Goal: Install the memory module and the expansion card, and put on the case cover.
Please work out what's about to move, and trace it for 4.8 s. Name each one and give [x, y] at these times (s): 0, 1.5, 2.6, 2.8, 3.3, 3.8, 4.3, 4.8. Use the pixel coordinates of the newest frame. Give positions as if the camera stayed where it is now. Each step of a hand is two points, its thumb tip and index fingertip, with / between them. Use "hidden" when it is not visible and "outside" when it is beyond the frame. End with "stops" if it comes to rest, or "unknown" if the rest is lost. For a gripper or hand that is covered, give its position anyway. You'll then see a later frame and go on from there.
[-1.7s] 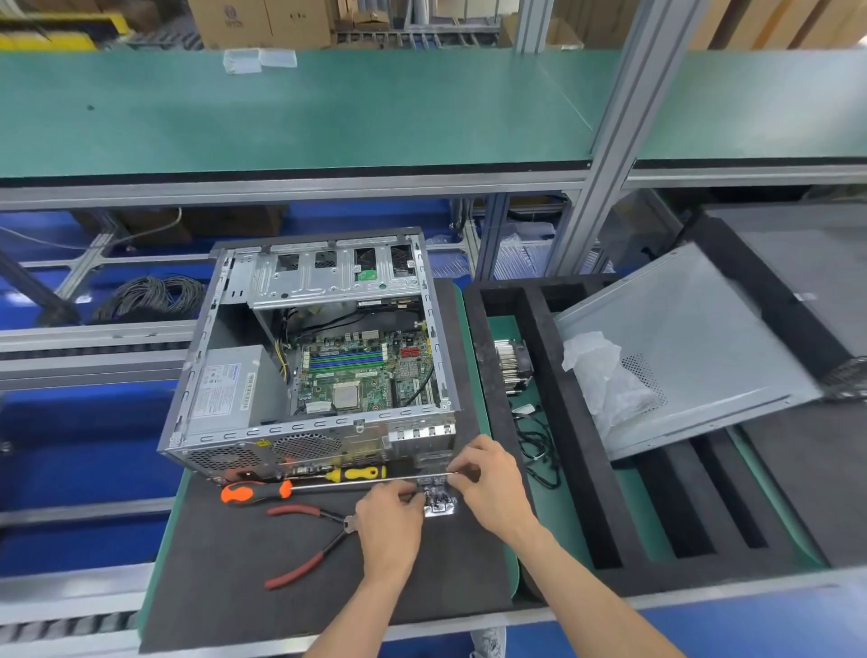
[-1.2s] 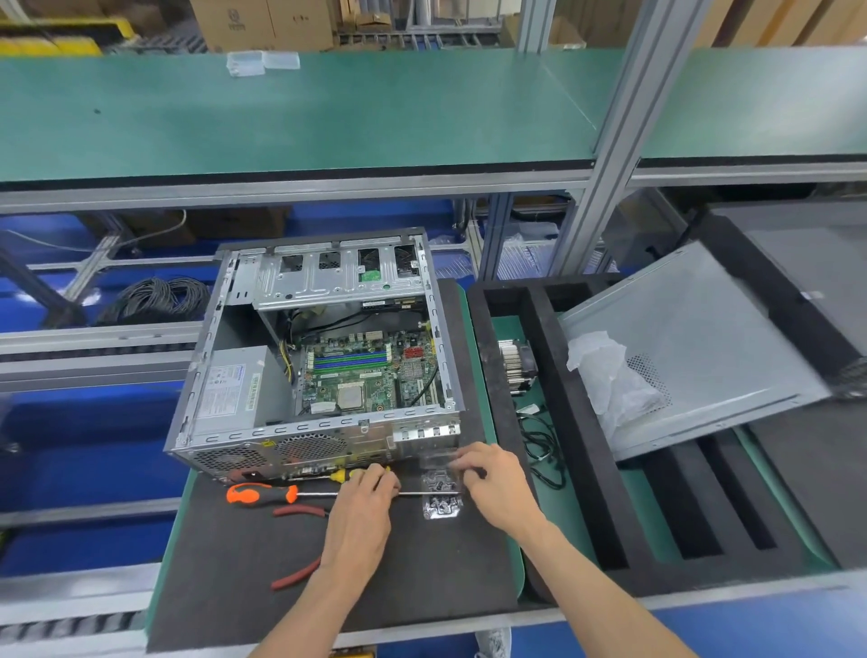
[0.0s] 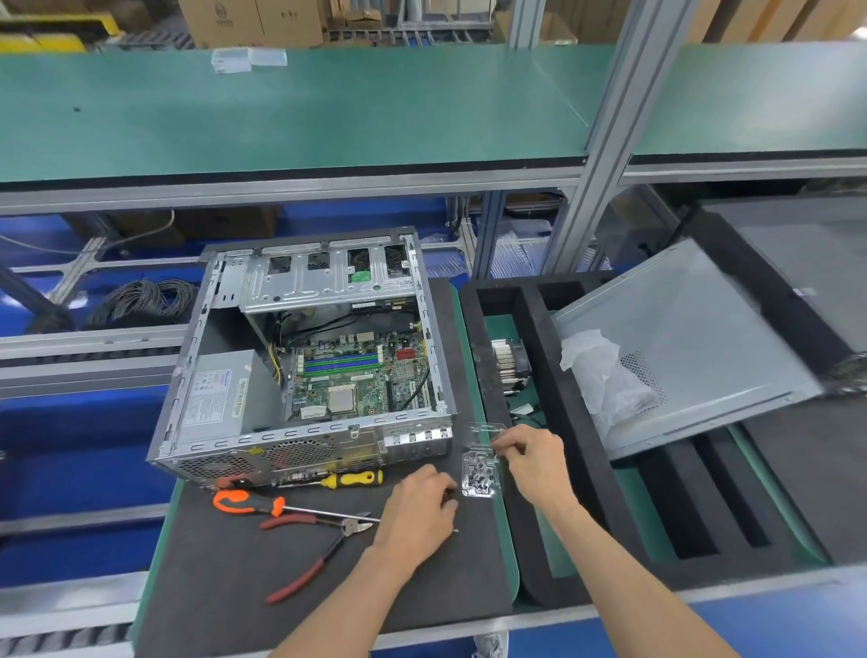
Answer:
small clear plastic screw box: [478, 471] [500, 455] hidden hidden hidden hidden hidden hidden
left hand: [455, 491]/[457, 478] [496, 465]/[496, 458] [312, 341]/[315, 327] [287, 348]/[292, 339] [262, 360]/[272, 359] [291, 343]/[293, 345] [297, 336]/[299, 339] [296, 337]/[301, 339]
right hand: [507, 446]/[492, 445] [503, 458]/[509, 431] [349, 341]/[338, 326] [341, 364]/[333, 346] [354, 371]/[350, 333] [366, 350]/[360, 334] [387, 335]/[381, 341] [385, 333]/[374, 338]

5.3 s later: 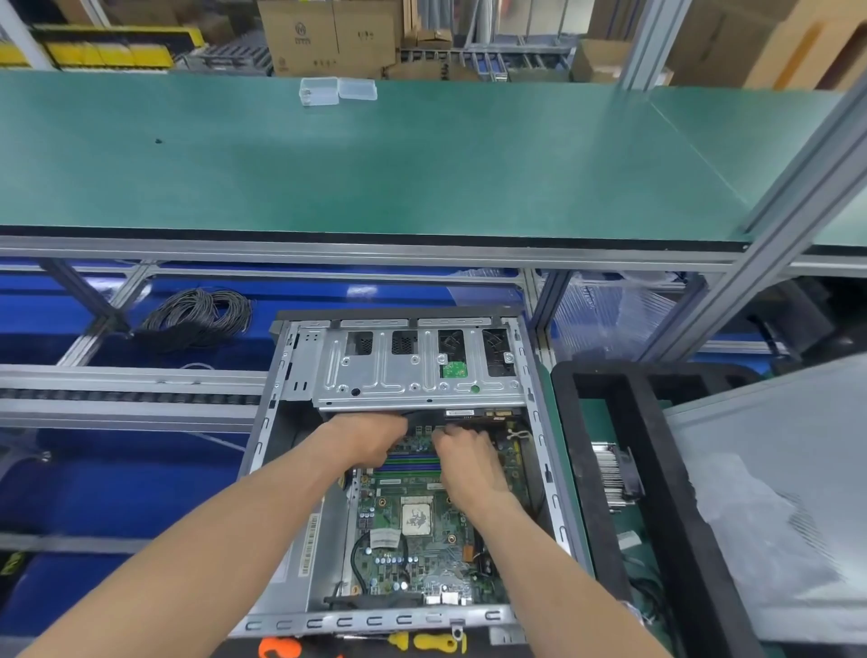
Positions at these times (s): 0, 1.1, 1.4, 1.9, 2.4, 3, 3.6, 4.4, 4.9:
green memory module: [410, 465] [407, 466] [428, 449] [615, 466] [586, 529] stops
left hand: [370, 444]/[379, 449] [375, 445]/[377, 441] [420, 443]/[426, 441] [434, 467]/[437, 470] [380, 461]/[392, 455] [411, 519]/[407, 495] [410, 542]/[415, 490] [415, 545]/[406, 503] [432, 532]/[409, 485]
right hand: [459, 458]/[441, 437] [442, 483]/[419, 474] [438, 467]/[444, 491] [617, 463]/[606, 471] [591, 524]/[597, 508] [443, 508]/[443, 494] [429, 545]/[440, 500] [440, 478]/[439, 477] [454, 501]/[450, 509]

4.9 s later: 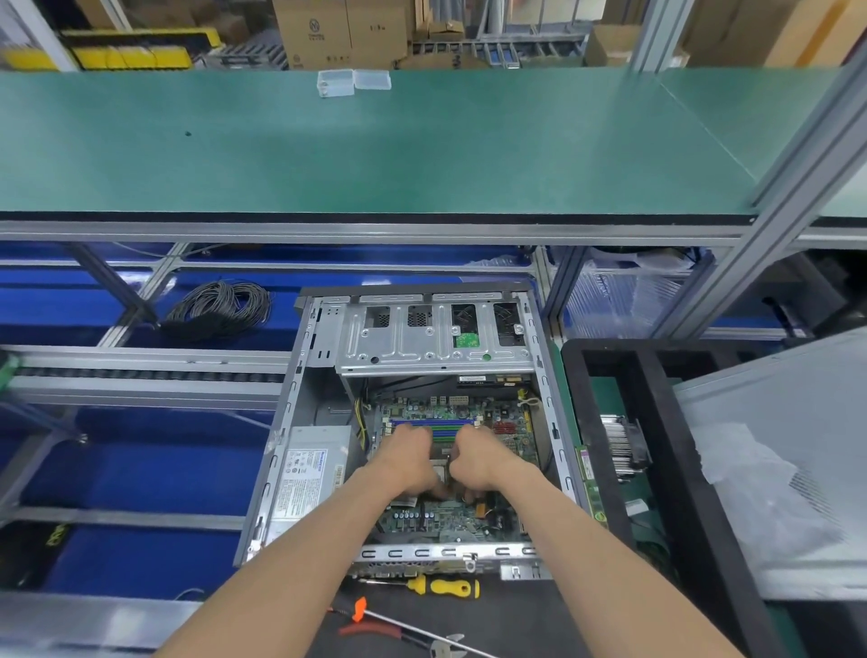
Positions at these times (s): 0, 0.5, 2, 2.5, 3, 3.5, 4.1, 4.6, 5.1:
square CPU chip: [439, 473] hidden [521, 381] [588, 419] [583, 425] stops
left hand: [446, 490]/[424, 449] [431, 459]/[416, 427] [486, 371]/[487, 374] [465, 425]/[462, 423] [427, 426]/[432, 420] [413, 426]/[421, 396] [399, 426]/[404, 400] [423, 449]/[408, 406] [420, 439]/[407, 393]
right hand: [466, 462]/[463, 469] [462, 446]/[464, 446] [505, 400]/[511, 368] [598, 428]/[587, 404] [597, 434]/[584, 407] [468, 429]/[463, 423] [456, 483]/[447, 486] [480, 446]/[467, 399] [478, 441]/[469, 404]

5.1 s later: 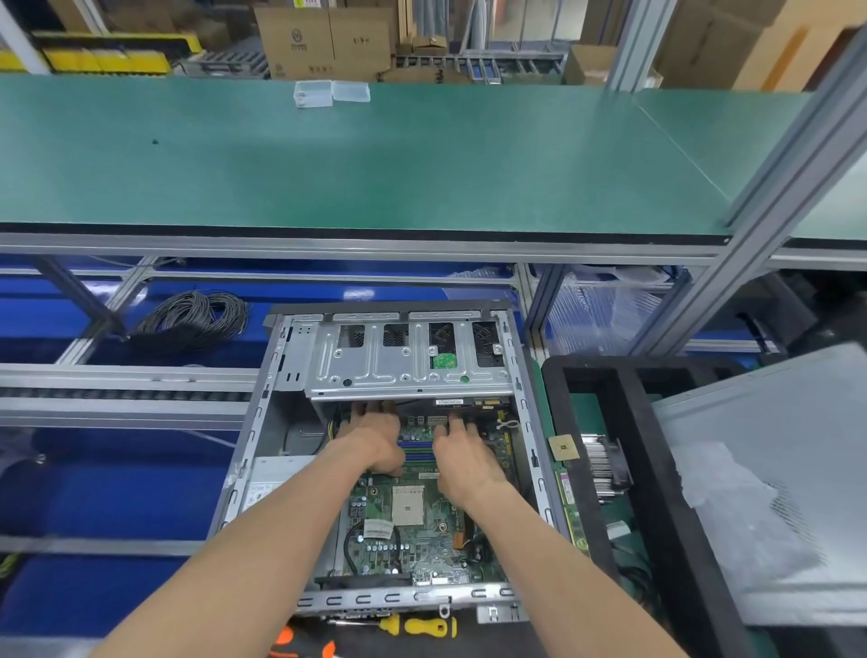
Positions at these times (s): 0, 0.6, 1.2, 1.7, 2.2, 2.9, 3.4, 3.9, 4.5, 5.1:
green motherboard: [431, 497] [431, 497] [431, 497] [431, 497] [431, 497] [431, 461] [425, 464] [421, 459] [423, 447] [429, 449]
left hand: [396, 464]/[383, 414] [415, 459]/[420, 431] [417, 450]/[417, 436] [433, 440]/[416, 440] [409, 447]/[385, 418] [410, 418]/[392, 406] [406, 489]/[399, 468] [368, 540]/[376, 494] [379, 489]/[401, 450] [370, 480]/[405, 438]
right hand: [456, 467]/[447, 426] [443, 475]/[461, 431] [436, 469]/[456, 423] [431, 470]/[437, 452] [434, 540]/[421, 526] [440, 526]/[426, 506] [442, 516]/[429, 508] [429, 513]/[421, 484] [420, 497]/[420, 466] [453, 497]/[472, 481]

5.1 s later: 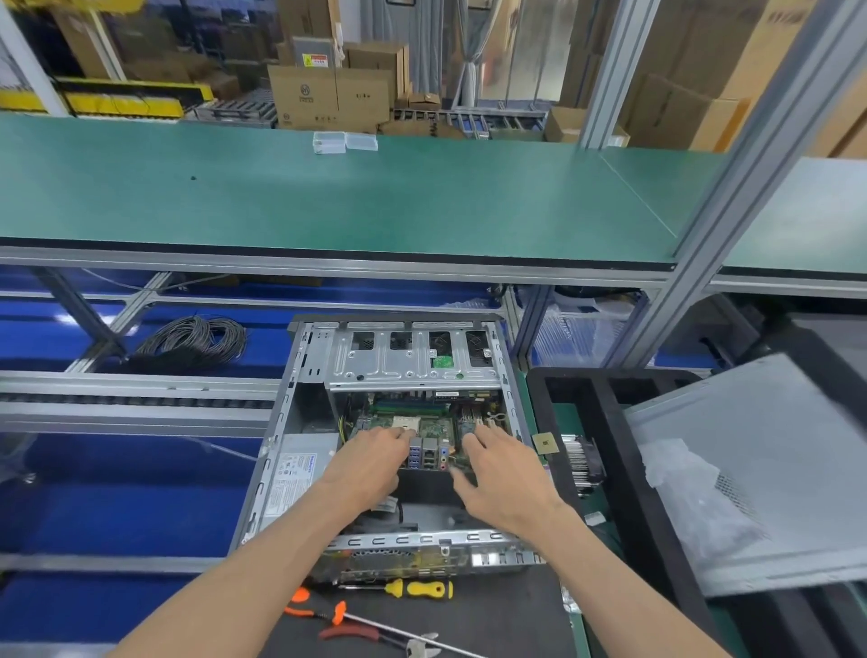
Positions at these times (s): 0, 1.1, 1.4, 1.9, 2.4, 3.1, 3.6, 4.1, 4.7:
green motherboard: [429, 431] [437, 425] [429, 428] [422, 430] [411, 468] [627, 401] [737, 421] [748, 423] [733, 393]
left hand: [379, 458]/[409, 425] [379, 433]/[394, 423] [362, 435]/[377, 435] [349, 432]/[361, 439] [318, 450]/[332, 457] [501, 390]/[532, 371] [601, 427]/[651, 392] [613, 435]/[660, 380] [702, 379]/[608, 346]
right hand: [451, 464]/[466, 454] [466, 459]/[472, 440] [483, 451]/[458, 415] [483, 455]/[460, 428] [493, 486]/[465, 453] [603, 464]/[621, 390] [772, 413]/[754, 418] [766, 425]/[775, 423] [729, 432]/[736, 445]

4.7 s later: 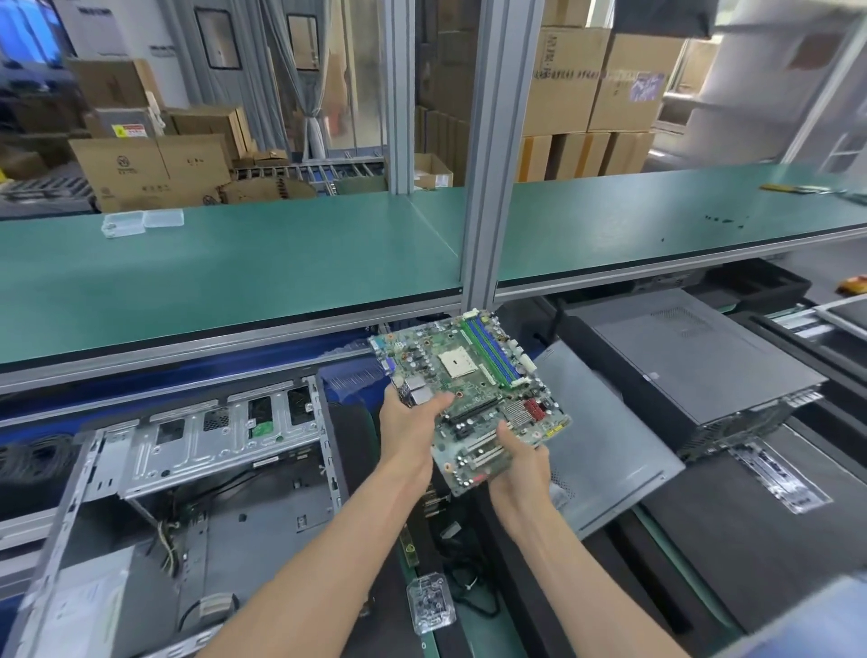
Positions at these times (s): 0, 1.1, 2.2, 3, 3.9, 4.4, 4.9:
green motherboard: [470, 396] [497, 454] [546, 444] [548, 453] [558, 453] stops
open metal computer case: [196, 526] [196, 526] [196, 526] [196, 526] [196, 526] [224, 531] [224, 530]
left hand: [454, 390]/[393, 377] [460, 395]/[522, 333] [388, 460]/[393, 438] [448, 508]/[452, 497] [393, 452]/[396, 441] [185, 538]/[184, 515] [140, 576]/[99, 559]
right hand: [491, 426]/[512, 431] [531, 422]/[541, 422] [601, 421]/[595, 424] [605, 441]/[611, 444] [473, 418]/[482, 409] [313, 486]/[326, 436] [332, 503]/[353, 440]

